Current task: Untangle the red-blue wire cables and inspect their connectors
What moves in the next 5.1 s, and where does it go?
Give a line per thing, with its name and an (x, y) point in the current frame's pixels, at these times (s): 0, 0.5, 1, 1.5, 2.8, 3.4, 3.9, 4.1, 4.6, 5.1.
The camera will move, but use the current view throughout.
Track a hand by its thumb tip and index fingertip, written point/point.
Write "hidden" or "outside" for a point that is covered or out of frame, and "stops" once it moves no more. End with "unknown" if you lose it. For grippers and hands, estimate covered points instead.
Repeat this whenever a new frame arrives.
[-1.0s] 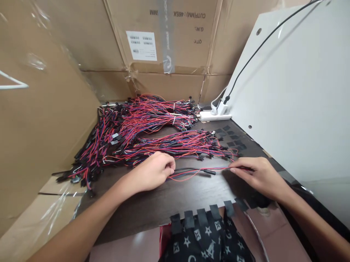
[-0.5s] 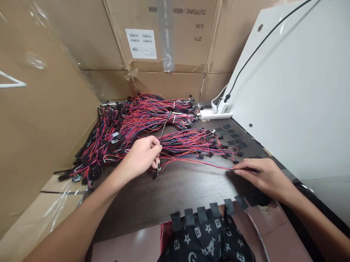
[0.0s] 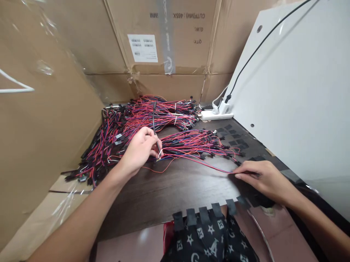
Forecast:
red-blue wire harness with black connectors: (189, 159) (190, 162) (191, 159) (192, 162) (187, 171) (191, 167) (186, 188) (186, 188) (186, 190) (180, 184)
left hand: (160, 138)/(154, 137) (170, 147)/(167, 142) (179, 163)/(179, 154) (171, 165)/(179, 155) (174, 167)/(180, 171) (187, 169)/(189, 167) (184, 176)/(185, 178) (180, 177)/(188, 173) (177, 178)/(192, 167) (177, 173)/(185, 173)
right hand: (236, 173)/(232, 176) (236, 167)/(233, 171) (237, 164)/(235, 167) (238, 165)/(235, 168) (231, 166)/(229, 169) (222, 163)/(222, 168) (220, 163)/(221, 170) (218, 163)/(219, 170) stops

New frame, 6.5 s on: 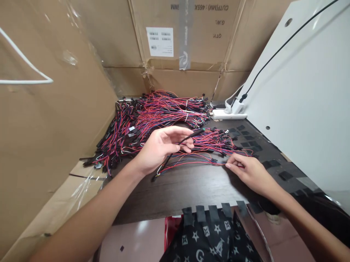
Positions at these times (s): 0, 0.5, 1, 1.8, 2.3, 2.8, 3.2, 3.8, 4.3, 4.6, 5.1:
red-blue wire harness with black connectors: (186, 163) (187, 174) (194, 173) (195, 166) (197, 164) (197, 164) (197, 164) (204, 158) (207, 154) (227, 141) (227, 130)
left hand: (186, 149)/(192, 135) (181, 163)/(198, 159) (191, 174)/(195, 168) (190, 166)/(197, 166) (192, 164)/(197, 164) (192, 165)/(197, 161) (193, 166)/(198, 167) (189, 163)/(207, 160) (186, 161)/(203, 157) (188, 149)/(190, 134) (191, 151)/(191, 139)
right hand: (226, 164)/(231, 170) (226, 163)/(230, 169) (226, 163)/(230, 169) (226, 163)/(230, 169) (227, 163)/(230, 168) (227, 163)/(230, 168) (226, 162)/(229, 167) (234, 159)/(234, 165) (252, 155)/(249, 161) (277, 148)/(275, 151) (281, 130)/(277, 134)

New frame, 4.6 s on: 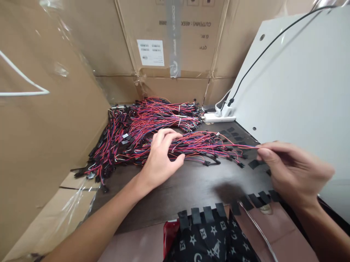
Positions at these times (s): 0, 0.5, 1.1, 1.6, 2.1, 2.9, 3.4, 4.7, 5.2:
red-blue wire harness with black connectors: (216, 144) (215, 134) (217, 121) (211, 131) (213, 129) (181, 157) (172, 157) (181, 171) (193, 172)
left hand: (181, 153)/(182, 139) (184, 155)/(184, 143) (179, 145)/(174, 142) (173, 141)/(172, 136) (169, 141)/(173, 133) (148, 131)/(148, 140) (138, 144)/(136, 144) (155, 162)/(165, 164) (199, 173)/(200, 178)
right hand: (259, 148)/(257, 150) (259, 132)/(256, 136) (279, 122)/(278, 126) (265, 132)/(264, 135) (266, 129)/(264, 133) (222, 162)/(216, 164) (204, 166)/(201, 169) (215, 170)/(212, 175) (210, 171)/(206, 175)

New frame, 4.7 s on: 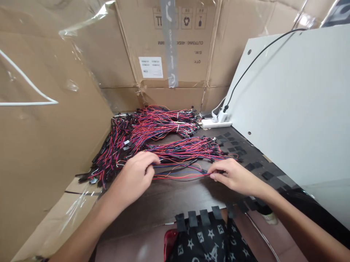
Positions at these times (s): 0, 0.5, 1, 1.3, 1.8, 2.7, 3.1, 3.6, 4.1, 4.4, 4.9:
red-blue wire harness with black connectors: (178, 175) (190, 176) (190, 178) (191, 177) (191, 177) (190, 179) (189, 179) (188, 179) (188, 177) (195, 181) (189, 182)
left hand: (154, 166)/(163, 168) (195, 176)/(197, 182) (197, 178)/(197, 183) (195, 177)/(196, 184) (190, 180)/(190, 180) (193, 178)/(194, 184) (187, 179)/(194, 184) (183, 183)/(190, 184) (182, 178)/(188, 181) (194, 183)/(197, 187) (190, 182)/(194, 186)
right hand: (211, 173)/(208, 178) (206, 175)/(203, 178) (203, 177)/(199, 179) (204, 177)/(202, 181) (205, 174)/(203, 179) (200, 178)/(196, 181) (206, 178)/(203, 184) (212, 173)/(213, 179) (215, 174)/(215, 180) (212, 177)/(213, 183) (200, 179)/(199, 186)

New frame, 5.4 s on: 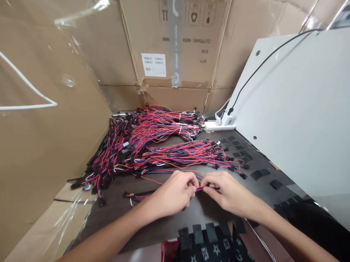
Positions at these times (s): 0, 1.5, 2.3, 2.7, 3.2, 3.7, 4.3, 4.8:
red-blue wire harness with black connectors: (195, 189) (195, 188) (196, 189) (195, 192) (194, 195) (196, 193) (202, 193) (198, 191)
left hand: (193, 189)/(198, 194) (192, 187)/(194, 192) (197, 190)/(198, 198) (191, 193)/(202, 199) (183, 205)/(203, 202) (183, 198)/(200, 202) (205, 195)/(202, 201) (197, 193)/(200, 201)
right hand: (207, 188)/(205, 194) (210, 187)/(210, 193) (203, 189)/(205, 199) (206, 190)/(205, 196) (210, 192)/(208, 199) (214, 189)/(213, 196) (215, 190)/(211, 197) (213, 189)/(208, 196)

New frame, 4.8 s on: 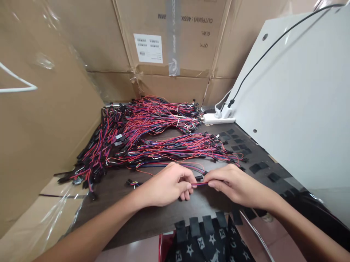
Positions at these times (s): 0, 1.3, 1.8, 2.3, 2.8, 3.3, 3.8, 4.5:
red-blue wire harness with black connectors: (194, 185) (202, 200) (210, 212) (183, 154) (184, 173) (184, 181) (189, 183) (197, 203)
left hand: (193, 187)/(196, 194) (195, 203)/(199, 207) (201, 210)/(199, 223) (163, 158)/(151, 167) (178, 173)/(174, 181) (178, 187)/(182, 186) (190, 184)/(187, 190) (189, 204)/(188, 215)
right hand: (209, 182)/(204, 189) (229, 197)/(230, 209) unknown

